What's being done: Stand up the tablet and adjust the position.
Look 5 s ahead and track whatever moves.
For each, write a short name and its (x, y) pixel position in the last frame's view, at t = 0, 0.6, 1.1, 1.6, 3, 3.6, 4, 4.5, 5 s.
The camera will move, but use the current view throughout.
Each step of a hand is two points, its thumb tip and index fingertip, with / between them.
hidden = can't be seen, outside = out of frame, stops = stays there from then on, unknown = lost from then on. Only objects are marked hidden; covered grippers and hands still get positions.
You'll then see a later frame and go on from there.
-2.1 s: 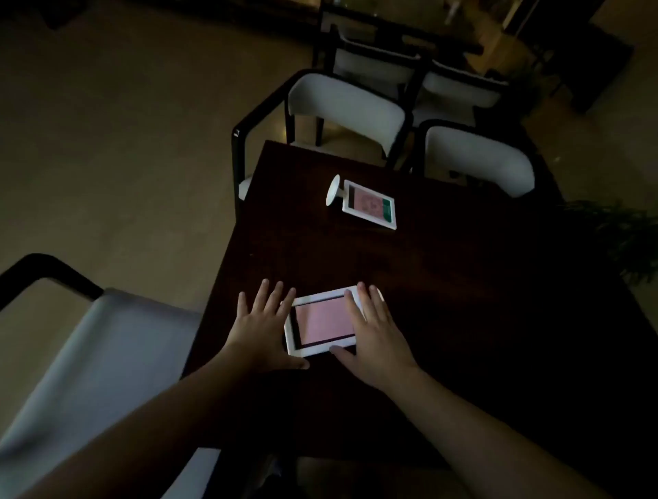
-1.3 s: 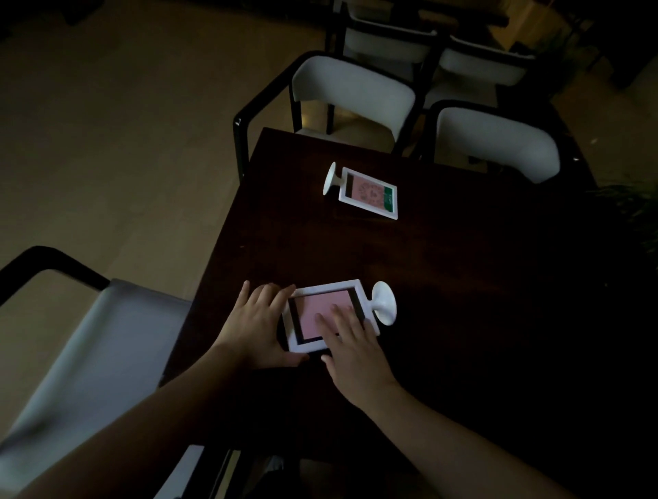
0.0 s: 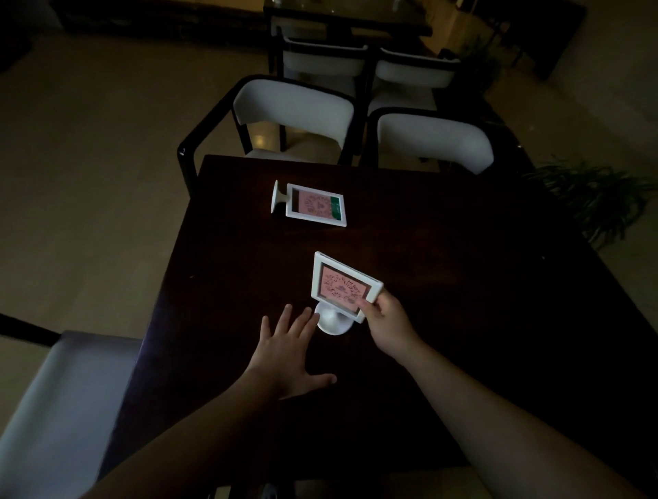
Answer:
white sign stand with pink card: (342, 290) (344, 291) (345, 291) (356, 295) (514, 323) (537, 310) (553, 292) (582, 271) (602, 257)
left hand: (337, 377)/(315, 309) (338, 372)/(324, 311) (325, 363)/(324, 317) (333, 367)/(336, 320) (497, 388)/(491, 348) (510, 368)/(506, 333) (534, 350)/(526, 316) (568, 325)/(555, 295) (587, 310)/(575, 282)
right hand: (360, 300)/(355, 289) (366, 341)/(368, 315) (349, 368)/(336, 322) (356, 373)/(346, 327) (510, 395)/(497, 351) (525, 382)/(513, 337) (545, 361)/(532, 320) (572, 336)/(559, 300) (591, 321)/(579, 286)

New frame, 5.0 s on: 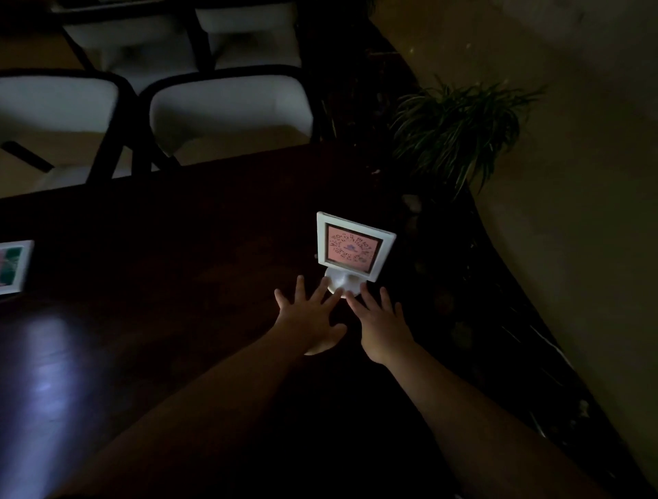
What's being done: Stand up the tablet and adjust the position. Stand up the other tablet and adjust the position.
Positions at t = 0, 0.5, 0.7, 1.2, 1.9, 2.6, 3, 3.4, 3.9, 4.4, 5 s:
white sign stand with pink card: (351, 251) (361, 246) stops
white sign stand with pink and green card: (8, 268) (8, 268) (8, 268) (8, 268) (8, 268) (8, 268) (8, 268) (8, 268) (8, 268) outside outside
left hand: (346, 325)/(342, 284) (352, 323)/(344, 284) (344, 330)/(333, 290) (219, 405)/(206, 353) outside outside outside outside outside outside outside
right hand: (367, 330)/(349, 286) (375, 325)/(359, 282) (365, 323)/(358, 286) (276, 373)/(282, 324) outside outside outside outside outside outside outside

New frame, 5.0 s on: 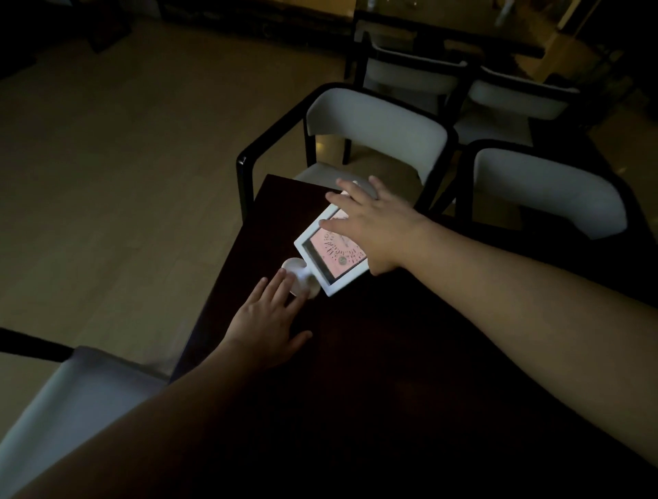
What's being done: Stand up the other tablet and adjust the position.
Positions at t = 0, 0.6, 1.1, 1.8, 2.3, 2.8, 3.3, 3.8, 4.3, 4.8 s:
white sign stand with pink and green card: (335, 247) (306, 257) (318, 263) (319, 261) (321, 263) (337, 295) (394, 348) (479, 397) (599, 466) outside
left hand: (311, 331)/(305, 284) (318, 345)/(307, 299) (333, 367)/(320, 315) (300, 344)/(291, 299) (301, 356)/(301, 308) (305, 393)/(309, 339) (347, 452)/(354, 386) outside/(445, 437) outside outside
right hand: (367, 268)/(320, 214) (338, 269)/(296, 223) (332, 303)/(317, 252) (322, 350)/(326, 309) (315, 347)/(318, 310) (317, 386)/(326, 345) (358, 438)/(371, 394) (450, 493)/(462, 446) outside outside

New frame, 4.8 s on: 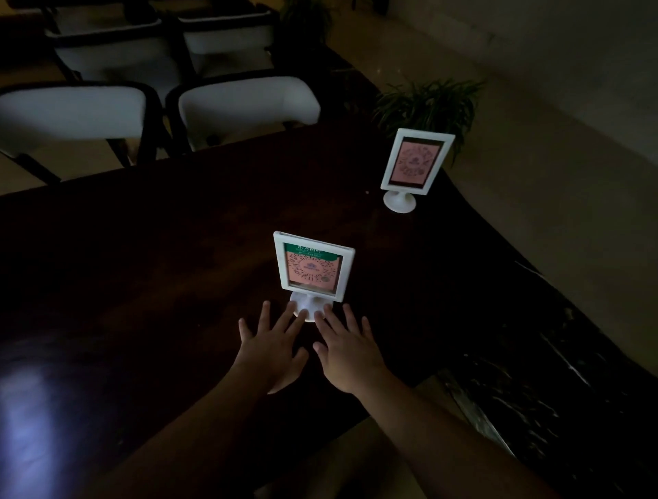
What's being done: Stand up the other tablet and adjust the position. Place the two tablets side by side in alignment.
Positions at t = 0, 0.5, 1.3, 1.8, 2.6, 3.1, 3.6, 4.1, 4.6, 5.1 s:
white sign stand with pink and green card: (313, 271) (341, 257) (350, 216) (351, 197) (358, 180) (371, 161) (381, 162) (379, 168) (380, 171) (385, 172)
left hand: (309, 347)/(305, 307) (328, 324)/(324, 289) (357, 268)/(347, 245) (364, 246)/(352, 226) (357, 233)/(350, 207) (348, 154)/(334, 129) (377, 141)/(382, 114) (369, 147)/(371, 141) (374, 147)/(373, 143) (379, 148)/(381, 146)
right hand: (315, 340)/(319, 308) (331, 322)/(338, 292) (361, 268)/(359, 246) (367, 246)/(363, 226) (369, 227)/(365, 206) (412, 155)/(405, 131) (425, 128)/(416, 109) (430, 133)/(422, 133) stops

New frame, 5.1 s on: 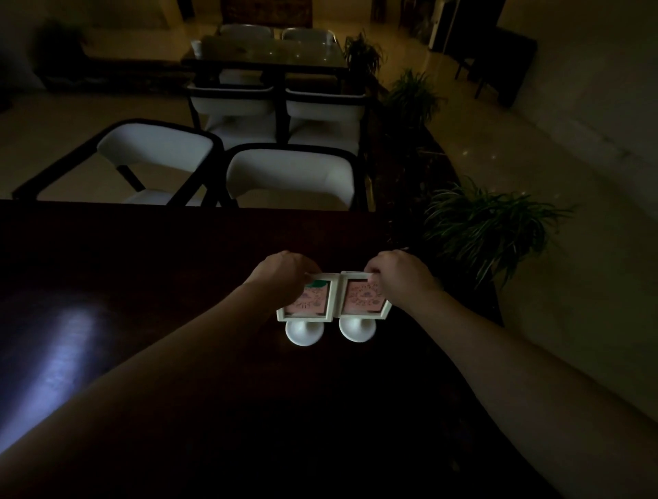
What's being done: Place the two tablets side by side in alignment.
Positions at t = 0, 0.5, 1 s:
left hand: (307, 273)/(317, 270) (307, 271)/(317, 266) (309, 288)/(314, 246)
right hand: (371, 274)/(366, 271) (372, 274)/(365, 270) (372, 282)/(368, 250)

